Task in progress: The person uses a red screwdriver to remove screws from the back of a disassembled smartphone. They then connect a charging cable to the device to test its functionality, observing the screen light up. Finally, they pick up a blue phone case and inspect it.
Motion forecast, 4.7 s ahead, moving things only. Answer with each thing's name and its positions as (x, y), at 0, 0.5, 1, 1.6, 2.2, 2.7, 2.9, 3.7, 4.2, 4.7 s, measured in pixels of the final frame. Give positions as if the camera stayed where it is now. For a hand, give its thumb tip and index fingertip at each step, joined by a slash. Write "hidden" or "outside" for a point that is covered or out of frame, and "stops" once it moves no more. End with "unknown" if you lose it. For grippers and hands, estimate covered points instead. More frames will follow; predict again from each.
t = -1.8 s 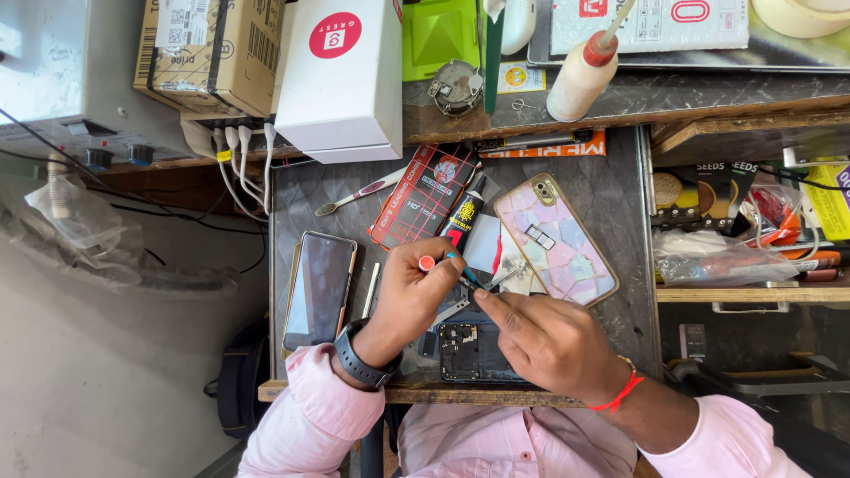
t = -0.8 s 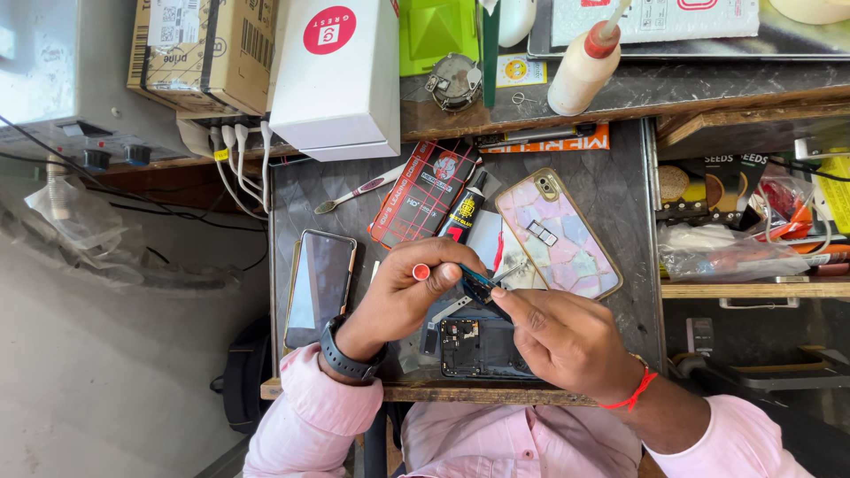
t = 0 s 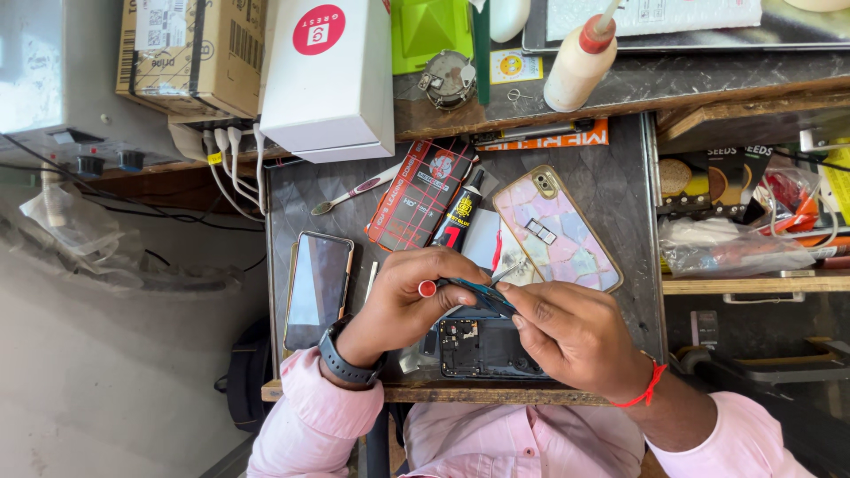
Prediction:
blue smartphone: (489, 297) (501, 295) (522, 275) (565, 259) (561, 278) (569, 269) (585, 272) (588, 263) (570, 268) (584, 253)
red screwdriver: (426, 288) (420, 288) (438, 282) (483, 316) (480, 342) (476, 320) (485, 329) (463, 330) (469, 337) (482, 327)
left hand: (475, 298)/(479, 280) (478, 296)/(481, 264) (490, 290)/(466, 278) (511, 316)/(499, 284) (503, 312)/(496, 284) (501, 314)/(488, 280) (509, 312)/(496, 288) (501, 325)/(490, 279) (500, 314)/(487, 286) (513, 322)/(492, 303)
right hand: (518, 315)/(503, 283) (510, 321)/(508, 276) (528, 298)/(519, 254) (561, 283)/(569, 245) (534, 300)/(550, 275) (558, 296)/(571, 262) (571, 292)/(593, 259) (586, 283)/(607, 241) (559, 292)/(571, 254) (594, 268)/(585, 232)

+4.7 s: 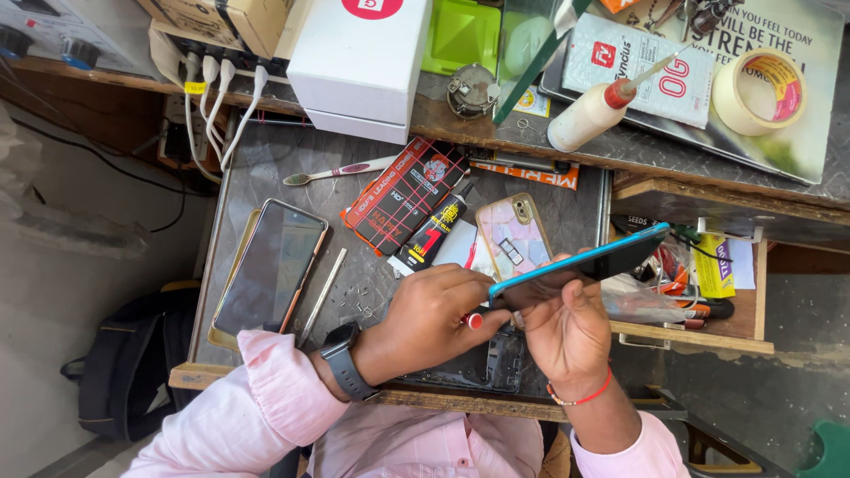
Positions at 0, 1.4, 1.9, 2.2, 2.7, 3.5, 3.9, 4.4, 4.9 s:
blue smartphone: (578, 268) (507, 251) (502, 263) (513, 270) (504, 274) (495, 257) (504, 264) (507, 251) (506, 272)
red screwdriver: (473, 321) (415, 276) (413, 268) (404, 259) (388, 239) (406, 226) (412, 241) (421, 242) (408, 258)
left hand: (504, 321)/(486, 300) (453, 255)/(455, 226) (466, 283)/(464, 247) (460, 276)/(458, 242) (446, 270)/(442, 237) (454, 237)/(448, 190) (456, 253)/(455, 244) (456, 249)/(458, 243) (452, 262)/(458, 248)
right hand: (580, 284)/(575, 252) (530, 280)/(525, 240) (564, 279)/(545, 260) (598, 348)/(552, 282) (556, 328)/(548, 302) (528, 300)/(542, 250) (569, 305)/(592, 250) (584, 294)/(593, 251) (575, 296)/(592, 251)

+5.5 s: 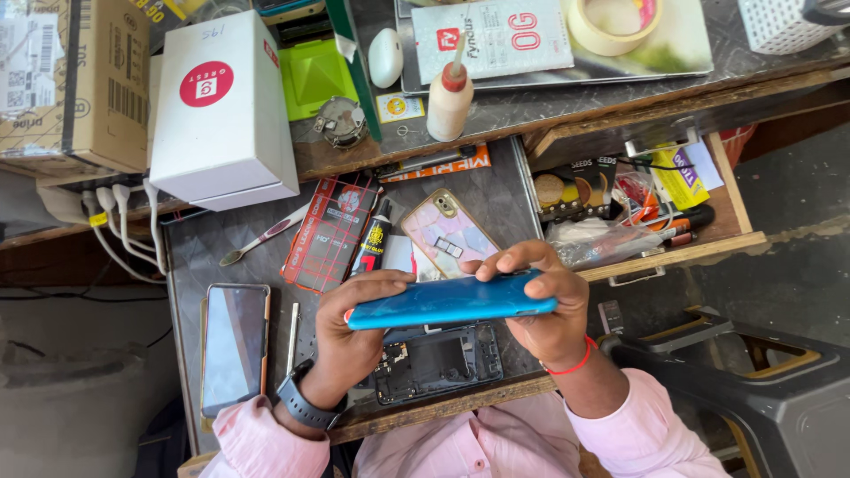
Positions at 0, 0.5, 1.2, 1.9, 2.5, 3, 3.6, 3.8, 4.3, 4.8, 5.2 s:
blue smartphone: (450, 300) (445, 298) (555, 251) (542, 249) (516, 265) (495, 296) (488, 290) (488, 292) (490, 291) (490, 291) (488, 315)
red screwdriver: (349, 316) (349, 312) (414, 287) (429, 268) (441, 252) (412, 248) (409, 247) (410, 251) (402, 247) (403, 241) (413, 256)
SIM card tray: (448, 247) (448, 247) (448, 247) hidden hidden (456, 264) hidden hidden hidden hidden hidden
left hand: (395, 298)/(402, 289) (393, 294)/(401, 285) (433, 285)/(431, 263) (444, 259)/(451, 257) (457, 269)/(448, 259) (449, 263)/(444, 262) (444, 266)/(435, 265) (443, 268)/(436, 267) (445, 267)/(440, 264) (449, 266)/(442, 255) (454, 299)/(469, 249)
right hand: (515, 317)/(530, 294) (544, 323)/(532, 312) (603, 226)/(595, 197) (576, 220)/(572, 199) (540, 233)/(534, 205) (505, 259)/(494, 233) (495, 266)/(494, 227) (496, 268)/(494, 227) (496, 266)/(500, 225) (498, 265)/(499, 224) (499, 281)/(489, 237)

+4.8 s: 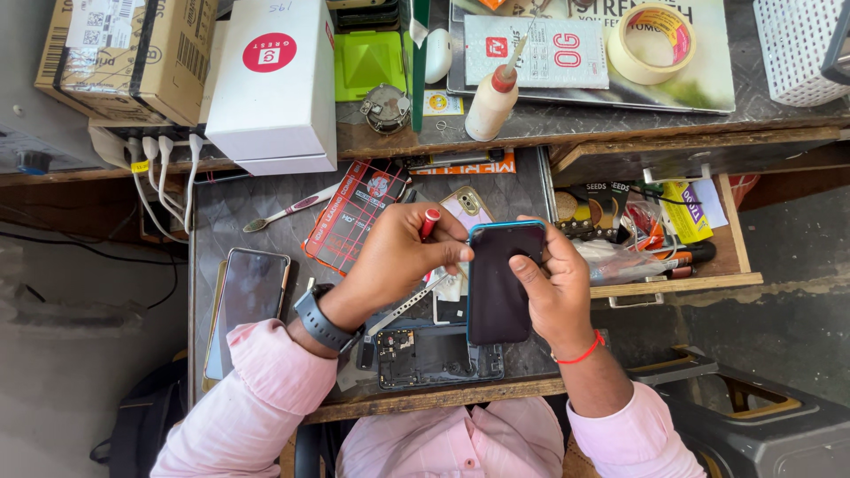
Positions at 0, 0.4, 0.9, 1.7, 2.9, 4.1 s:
blue smartphone: (503, 283) (502, 302) (500, 281) (475, 284) (490, 259) (491, 232)
red screwdriver: (430, 222) (439, 234) (449, 249) (427, 267) (450, 236) (392, 201)
pastel patterned phone case: (465, 210) (465, 210) (465, 210) (465, 210) (475, 279) (490, 212)
left hand: (470, 251)/(465, 241) (474, 279)/(493, 236) (479, 258)/(481, 233) (474, 274)/(483, 254) (444, 230)/(437, 218) (434, 212)/(443, 199)
right hand: (516, 258)/(520, 221) (515, 272)/(508, 232) (512, 268)/(522, 226) (473, 304)/(477, 256) (494, 264)/(500, 222) (549, 243)/(534, 226)

